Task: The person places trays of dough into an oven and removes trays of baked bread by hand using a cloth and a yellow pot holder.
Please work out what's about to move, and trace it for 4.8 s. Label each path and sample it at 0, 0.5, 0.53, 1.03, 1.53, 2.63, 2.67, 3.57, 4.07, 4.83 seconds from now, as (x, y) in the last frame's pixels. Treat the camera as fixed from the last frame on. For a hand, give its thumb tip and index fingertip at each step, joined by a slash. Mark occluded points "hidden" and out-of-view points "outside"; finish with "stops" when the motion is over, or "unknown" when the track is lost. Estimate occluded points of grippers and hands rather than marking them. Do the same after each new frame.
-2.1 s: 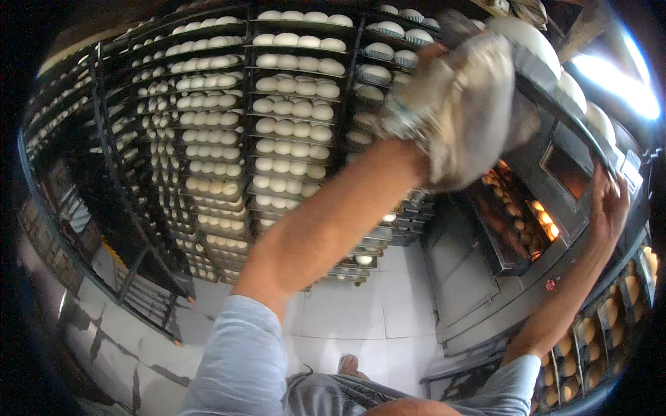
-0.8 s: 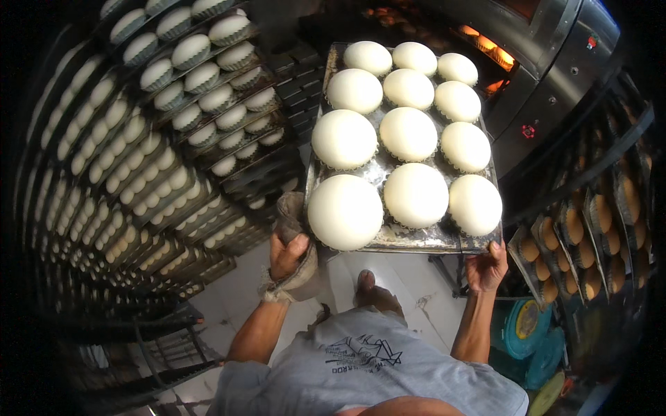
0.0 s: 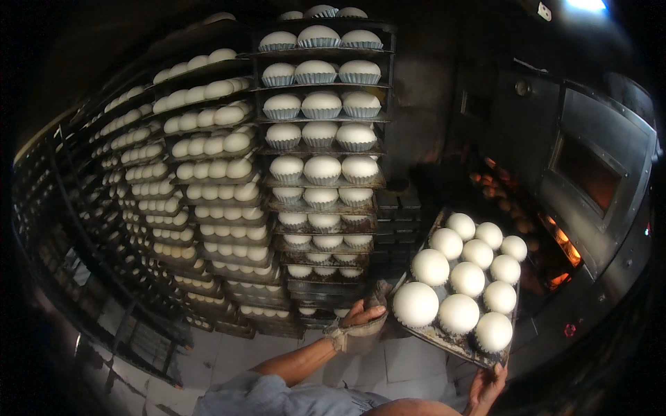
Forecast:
tray of white dough buns: (465, 283) (454, 276) (454, 275) (456, 273) (472, 244) (489, 199) (489, 198) (509, 193) hidden hidden
beige cloth: (362, 328) (351, 314) (351, 313) (346, 310) (385, 277) (438, 201) (439, 200) (490, 209) (507, 208) (455, 247)
left hand: (382, 307)/(381, 304) (370, 295)/(369, 301) (370, 294)/(369, 300) (368, 305)/(379, 299) (400, 258)/(403, 254) (445, 178)/(449, 181) (446, 178)/(450, 180) (508, 207)/(501, 210) (519, 214)/(514, 213) (464, 231)/(465, 234)
right hand: (499, 365)/(503, 347) (490, 362)/(497, 342) (489, 363)/(496, 344) (488, 367)/(495, 349) (505, 304)/(508, 292) (491, 223)/(493, 222) (490, 222)/(492, 220) (512, 215)/(508, 217) (514, 233)/(513, 240) (483, 255)/(475, 250)

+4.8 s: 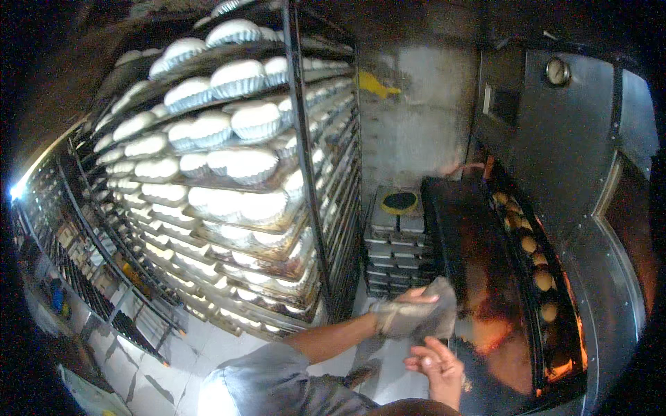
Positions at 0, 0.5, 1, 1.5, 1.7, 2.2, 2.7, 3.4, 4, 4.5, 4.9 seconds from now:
yellow round pot holder: hidden hidden hidden hidden hidden hidden outside outside hidden hidden (466, 382)
beige cloth: (421, 314) (356, 355) (291, 386) (276, 415) outside outside outside outside (350, 402) (362, 385) (356, 373)
left hand: (438, 296)/(444, 296) (354, 372)/(376, 361) (303, 393)/(307, 389) outside outside outside outside outside outside/(378, 415) (354, 393)/(378, 383) (360, 387)/(380, 385)
right hand: (429, 357)/(430, 339) (348, 383)/(358, 367) outside unknown

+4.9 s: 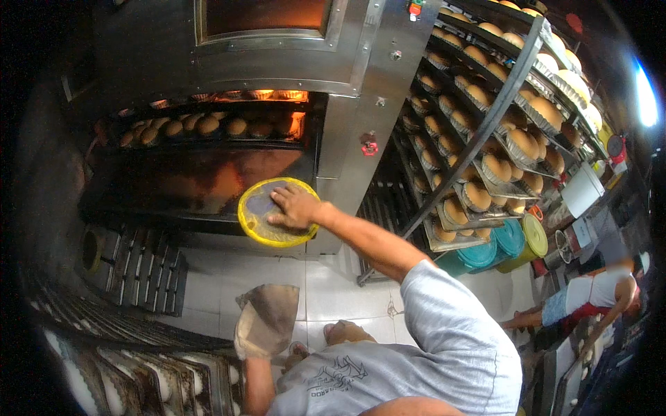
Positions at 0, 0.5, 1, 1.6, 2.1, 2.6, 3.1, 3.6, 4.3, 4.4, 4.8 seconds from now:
yellow round pot holder: (278, 212) (283, 212) (283, 212) (283, 212) (283, 212) (283, 212) (277, 215) (288, 206) (287, 160) (291, 151) (290, 160)
beige cloth: (266, 320) (274, 311) (278, 303) (280, 299) (276, 308) (239, 270) (217, 158) (252, 134) (243, 137) (239, 142) (217, 168)
tray of baked buns: hidden hidden hidden hidden hidden (259, 107) (259, 107) (264, 107) (258, 112) (256, 116) (248, 122)
left hand: (282, 314)/(278, 296) (289, 305)/(286, 293) (291, 296)/(293, 285) (292, 298)/(295, 283) (288, 307)/(286, 287) (250, 269)/(229, 248) (228, 162)/(222, 152) (266, 124)/(262, 117) (260, 123)/(257, 116) (257, 132)/(253, 125) (235, 145)/(233, 142)
right hand: (271, 219)/(275, 191) (431, 3)/(429, 3) (417, 2)/(415, 7) (418, 9)/(418, 7) (426, 10)/outside unknown

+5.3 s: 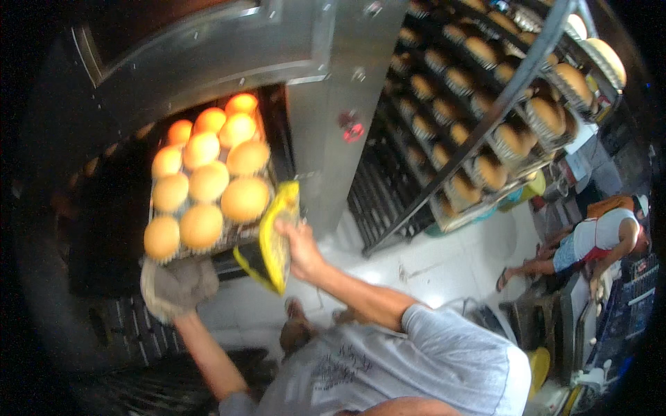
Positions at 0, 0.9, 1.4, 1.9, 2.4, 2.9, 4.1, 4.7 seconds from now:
yellow round pot holder: (273, 239) (419, 353) (472, 355) (488, 315) (488, 307) (473, 334) (417, 238) (376, 311)
beige cloth: (179, 286) outside (377, 405) (422, 345) (425, 341) (390, 376) (372, 334) (215, 383)
tray of baked buns: (206, 179) (352, 355) (440, 330) (468, 278) (460, 267) (430, 305) (425, 214) (423, 247)
left hand: (161, 254)/(164, 242) (297, 405)/(295, 395) (377, 386)/(377, 378) (429, 331)/(427, 320) (431, 327)/(428, 316) (396, 363)/(394, 352) (375, 328)/(375, 321) (235, 372)/(215, 364)
right hand: (275, 223)/(271, 216) (426, 350)/(416, 340) (479, 349)/(473, 337) (495, 305)/(489, 298) (496, 296)/(488, 290) (480, 324)/(474, 315) (435, 216)/(426, 210) (385, 302)/(375, 299)

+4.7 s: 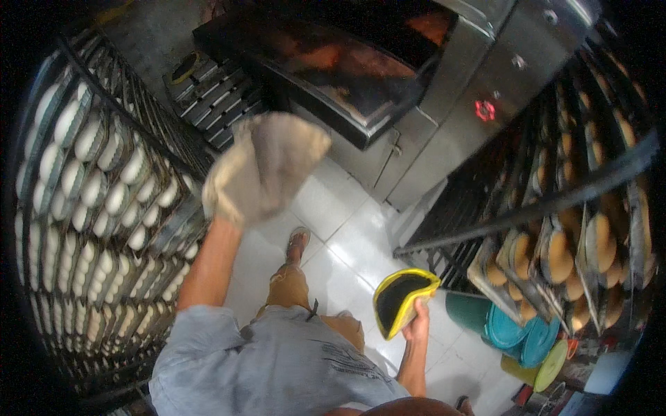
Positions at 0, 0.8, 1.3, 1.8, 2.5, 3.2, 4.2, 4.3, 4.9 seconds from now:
yellow round pot holder: (402, 298) (390, 87) (363, 31) (355, 68) (321, 254) (339, 411) (429, 404) (431, 403) (453, 382)
beige cloth: (265, 166) (334, 12) (323, 18) (262, 35) (172, 200) (247, 326) (352, 351) (355, 352) (385, 331)
tray of baked buns: hidden (348, 4) (342, 5) (338, 20) (273, 132) (354, 323) (443, 330) (445, 330) (463, 313)
left hand: (292, 181)/(289, 158) (336, 14)/(335, 11) (327, 21)/(326, 19) (282, 32)/(273, 34) (205, 193)/(204, 173) (255, 309)/(271, 313) (369, 344)/(375, 341) (371, 347)/(377, 343) (398, 320)/(404, 324)
right hand: (420, 299)/(413, 290) (392, 82)/(402, 91) (371, 18)/(366, 19) (370, 47)/(368, 46) (336, 239)/(337, 224) (352, 407)/(360, 396) (445, 397)/(445, 389) (447, 397)/(448, 389) (472, 375)/(469, 367)

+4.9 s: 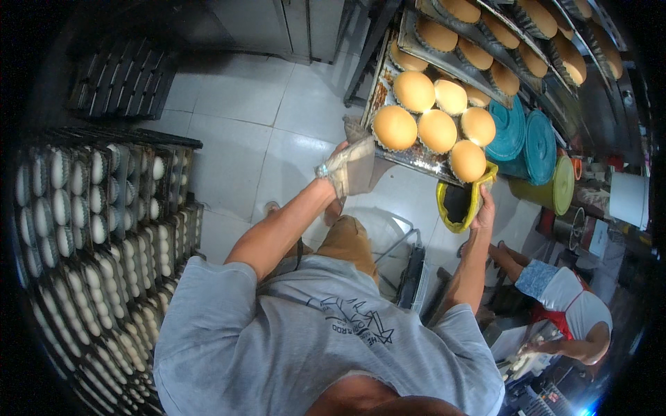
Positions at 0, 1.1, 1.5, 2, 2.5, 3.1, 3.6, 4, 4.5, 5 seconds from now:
yellow round pot holder: (463, 202) (373, 201) (237, 3) outside outside outside outside (157, 46) (190, 111) (292, 239)
beige cloth: (354, 164) (347, 97) (156, 61) (95, 15) hidden outside (117, 22) (139, 72) (102, 151) (174, 252)
tray of baked buns: (434, 114) (429, 77) stops
tray of baked buns: hidden hidden hidden hidden hidden hidden hidden (129, 8) (122, 55) (195, 149)
left hand: (361, 146)/(372, 149) (346, 103)/(345, 89) (167, 61)/(160, 38) (103, 2)/(102, 1) unknown
right hand: (481, 188)/(473, 179) (387, 194)/(383, 188) (240, 14)/(251, 8) outside outside outside outside (162, 11)/(162, 17) (189, 83)/(196, 81) (289, 230)/(292, 215)

